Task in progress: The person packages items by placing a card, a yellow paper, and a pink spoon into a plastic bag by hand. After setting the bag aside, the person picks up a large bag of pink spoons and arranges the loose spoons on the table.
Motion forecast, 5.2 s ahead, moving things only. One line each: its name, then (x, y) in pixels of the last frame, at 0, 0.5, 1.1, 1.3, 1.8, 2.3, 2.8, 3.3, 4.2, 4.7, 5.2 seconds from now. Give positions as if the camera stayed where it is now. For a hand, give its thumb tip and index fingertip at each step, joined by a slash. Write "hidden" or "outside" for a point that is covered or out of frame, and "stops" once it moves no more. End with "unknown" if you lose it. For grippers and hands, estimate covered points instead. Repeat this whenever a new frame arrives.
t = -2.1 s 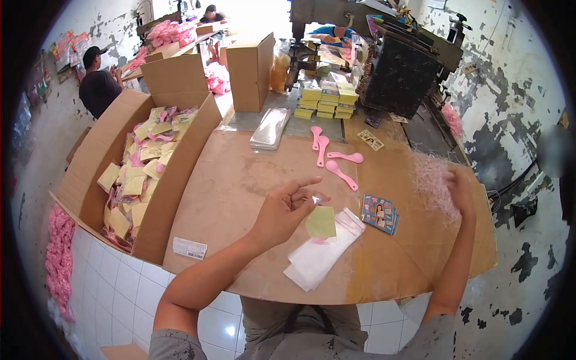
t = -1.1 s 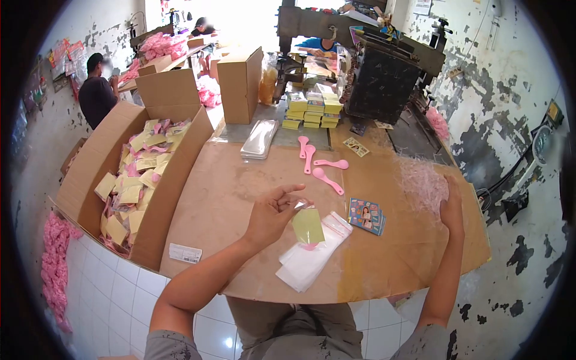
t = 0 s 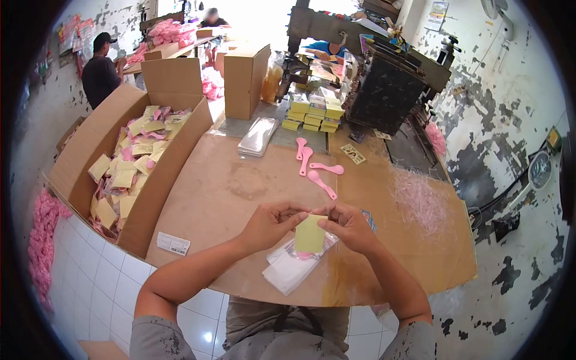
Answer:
clear packet with yellow card and pink spoon: (310, 235) (313, 238) (316, 238) (315, 239) (316, 224) hidden hidden hidden hidden hidden hidden
blue picture card with yellow back: (368, 219) (368, 219) (368, 219) (368, 219) (368, 219) (355, 222) (355, 223) (348, 219) (332, 246) (336, 221) (321, 237)
left hand: (303, 217)/(308, 211) (304, 222)/(311, 215) (304, 221)/(311, 217) (305, 226)/(312, 220) (307, 227)/(310, 216) (311, 234)/(308, 220) (308, 234)/(307, 225) (306, 227)/(306, 220) (307, 231)/(305, 236) (310, 228)/(310, 223) (317, 240)/(320, 227)
right hand: (319, 224)/(314, 214) (325, 221)/(320, 218) (330, 226)/(324, 222) (327, 227)/(321, 219) (333, 225)/(330, 203) (365, 227)/(366, 215) (363, 221)/(365, 210) (362, 217)/(360, 208) (342, 239)/(336, 230) (346, 221)/(345, 208) (332, 230)/(333, 219)

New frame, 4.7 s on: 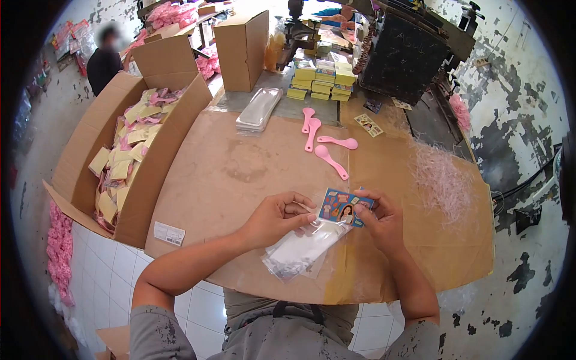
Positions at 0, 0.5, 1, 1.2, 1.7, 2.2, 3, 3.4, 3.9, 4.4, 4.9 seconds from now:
blue picture card with yellow back: (345, 208) (325, 226) (299, 229) (295, 222) (301, 235) (297, 244) (316, 242) (300, 253) (298, 255) (300, 230) (301, 229)
clear plastic bag: (301, 237) (307, 237) (302, 226) (297, 222) (302, 234) (301, 241) (308, 241) (302, 247) (301, 249) (301, 227) (302, 227)
pink plastic spoon: (331, 161) (331, 161) (328, 159) (345, 193) (345, 207) (324, 225) (330, 229) (317, 229) (316, 220) (315, 211) (316, 208)
left hand: (312, 217)/(313, 210) (319, 233)/(324, 216) (309, 215)/(315, 202) (305, 209)/(309, 193) (314, 225)/(322, 209) (316, 229)/(323, 222) (318, 251)/(330, 214) (310, 227)/(317, 203) (311, 232)/(317, 207) (303, 207)/(308, 202) (303, 208)/(309, 200)
right hand: (356, 210)/(355, 194) (339, 220)/(340, 206) (340, 167)/(341, 162) (367, 181)/(361, 181) (369, 195)/(364, 198) (339, 214)/(334, 176) (339, 223)/(338, 215) (342, 205)/(343, 196) (330, 198)/(338, 194) (463, 191)/(467, 171) (449, 181)/(450, 165)

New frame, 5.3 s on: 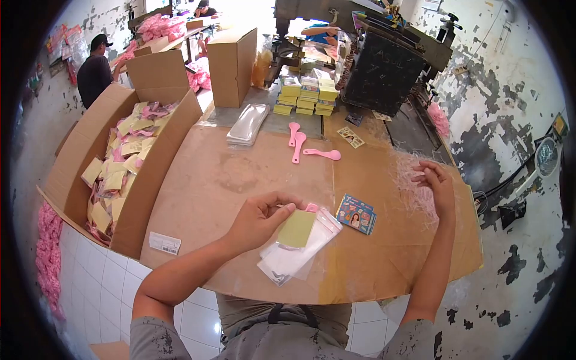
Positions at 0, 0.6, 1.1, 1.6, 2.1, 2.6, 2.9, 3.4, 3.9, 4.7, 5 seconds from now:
blue picture card with yellow back: (296, 229) (301, 229) (304, 237) (310, 238) (310, 235) (313, 235) (312, 235) (313, 221) hidden hidden hidden
clear plastic bag: (296, 228) (301, 228) (303, 236) (310, 237) (310, 235) (313, 235) (312, 235) (313, 225) hidden hidden hidden
pink plastic spoon: (309, 211) (312, 208) (302, 242) (309, 242) (310, 241) (314, 241) (313, 240) (310, 233) hidden hidden hidden
blue picture card with yellow back: (356, 214) (356, 214) (356, 214) (356, 214) (356, 214) (356, 214) (356, 214) (356, 214) (356, 212) (359, 203) (346, 209)
left hand: (293, 208)/(301, 205) (293, 203)/(301, 204) (299, 211)/(306, 211) (302, 217)/(307, 212) (298, 217)/(301, 211) (296, 222)/(302, 216) (298, 220)/(302, 215) (303, 223)/(308, 212) (292, 208)/(286, 200) (299, 222)/(302, 212) (296, 222)/(297, 214)
right hand: (423, 181)/(422, 168) (343, 213)/(339, 201) (323, 223)/(319, 215) (324, 222)/(321, 215) (328, 219)/(325, 215) (333, 219)/(328, 216) (329, 221)/(324, 211) (329, 226)/(324, 211) (369, 211)/(369, 200) (375, 199)/(374, 195) (344, 221)/(339, 221)

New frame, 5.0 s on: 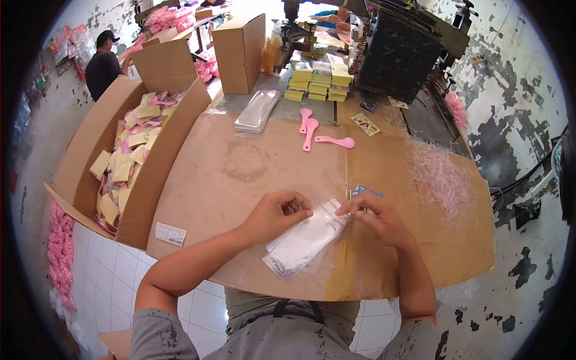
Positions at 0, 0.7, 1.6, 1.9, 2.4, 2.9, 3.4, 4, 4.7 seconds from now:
blue picture card with yellow back: (354, 207) (341, 215) (300, 234) (301, 220) (300, 230) (298, 231) (299, 228) (303, 225) (299, 227)
clear plastic bag: (308, 234) (302, 237) (300, 234) (301, 222) (298, 233) (297, 233) (297, 230) (301, 226) (297, 233)
pink plastic spoon: (336, 141) (336, 141) (336, 141) (336, 141) (336, 141) (336, 141) (327, 141) (336, 183) (297, 242)
left hand: (304, 214)/(306, 205) (314, 226)/(318, 198) (307, 220)/(314, 196) (304, 211)/(309, 189) (308, 223)/(314, 200) (308, 225)/(313, 202) (308, 217)/(315, 201) stops
right hand: (355, 214)/(350, 214) (354, 206)/(349, 197) (326, 224)/(326, 217) (284, 288)/(253, 280) (271, 336)/outside (327, 319)/(318, 328) (336, 152)/(331, 136) (342, 186)/(353, 146) (325, 207)/(318, 205)

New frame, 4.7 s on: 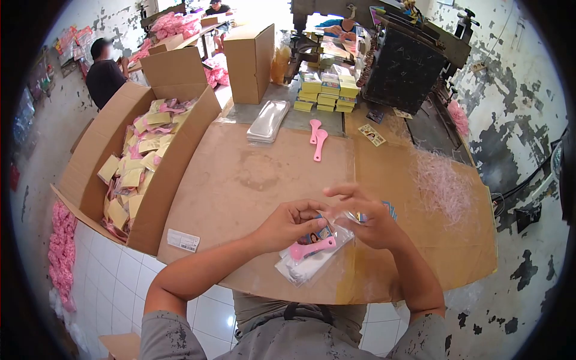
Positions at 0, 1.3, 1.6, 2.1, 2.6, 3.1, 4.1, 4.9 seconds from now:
blue picture card with yellow back: (314, 234) (322, 243) (323, 232) (320, 226) (331, 226) (334, 230) (330, 219) hidden
clear plastic bag: (314, 239) (319, 243) (323, 231) (320, 227) (331, 226) (334, 230) (330, 221) hidden
pink plastic spoon: (312, 247) hidden (318, 242) (316, 242) (326, 239) (329, 243) (326, 236) hidden
left hand: (323, 222)/(330, 210) (323, 228)/(326, 197) (320, 216)/(326, 192) (314, 200)/(319, 183) (319, 208)/(325, 197) (317, 218)/(327, 208) (315, 209)/(322, 194) (326, 239)/(323, 225)
right hand: (340, 215)/(334, 213) (333, 210)/(332, 197) (392, 174)/(392, 178) (456, 184)/(458, 172) (343, 217)/(339, 207) (349, 213)/(343, 209) (341, 223)/(335, 207) (386, 209)/(386, 198)

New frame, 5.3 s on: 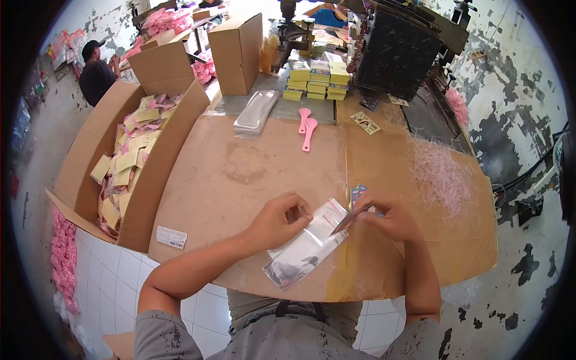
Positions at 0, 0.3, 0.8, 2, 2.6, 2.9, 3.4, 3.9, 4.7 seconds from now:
blue picture card with yellow back: (348, 219) (344, 213) (336, 217) (286, 219) (298, 228) (290, 231) (303, 239) (291, 250) (301, 232)
clear plastic bag: (304, 237) (300, 206) (299, 234) (292, 221) (301, 227) (298, 235) (302, 235) (301, 242) (307, 228)
pink plastic spoon: (309, 133) (309, 133) (309, 133) (327, 175) (310, 205) (297, 239) (299, 219) (301, 228) (306, 240)
left hand: (308, 218)/(305, 213) (297, 199)/(298, 184) (311, 219)/(313, 189) (300, 204)/(306, 186) (305, 205)/(312, 198) (306, 211)/(315, 198) (311, 227)/(319, 199) (307, 228)/(308, 193) (299, 201)/(305, 179)
right hand: (361, 216)/(358, 208) (355, 212)/(352, 200) (349, 211)/(344, 194) (329, 162)/(328, 144) (330, 193)/(328, 175) (326, 210)/(317, 203) (328, 215)/(329, 205) (313, 206)/(315, 199) (443, 181)/(442, 164)

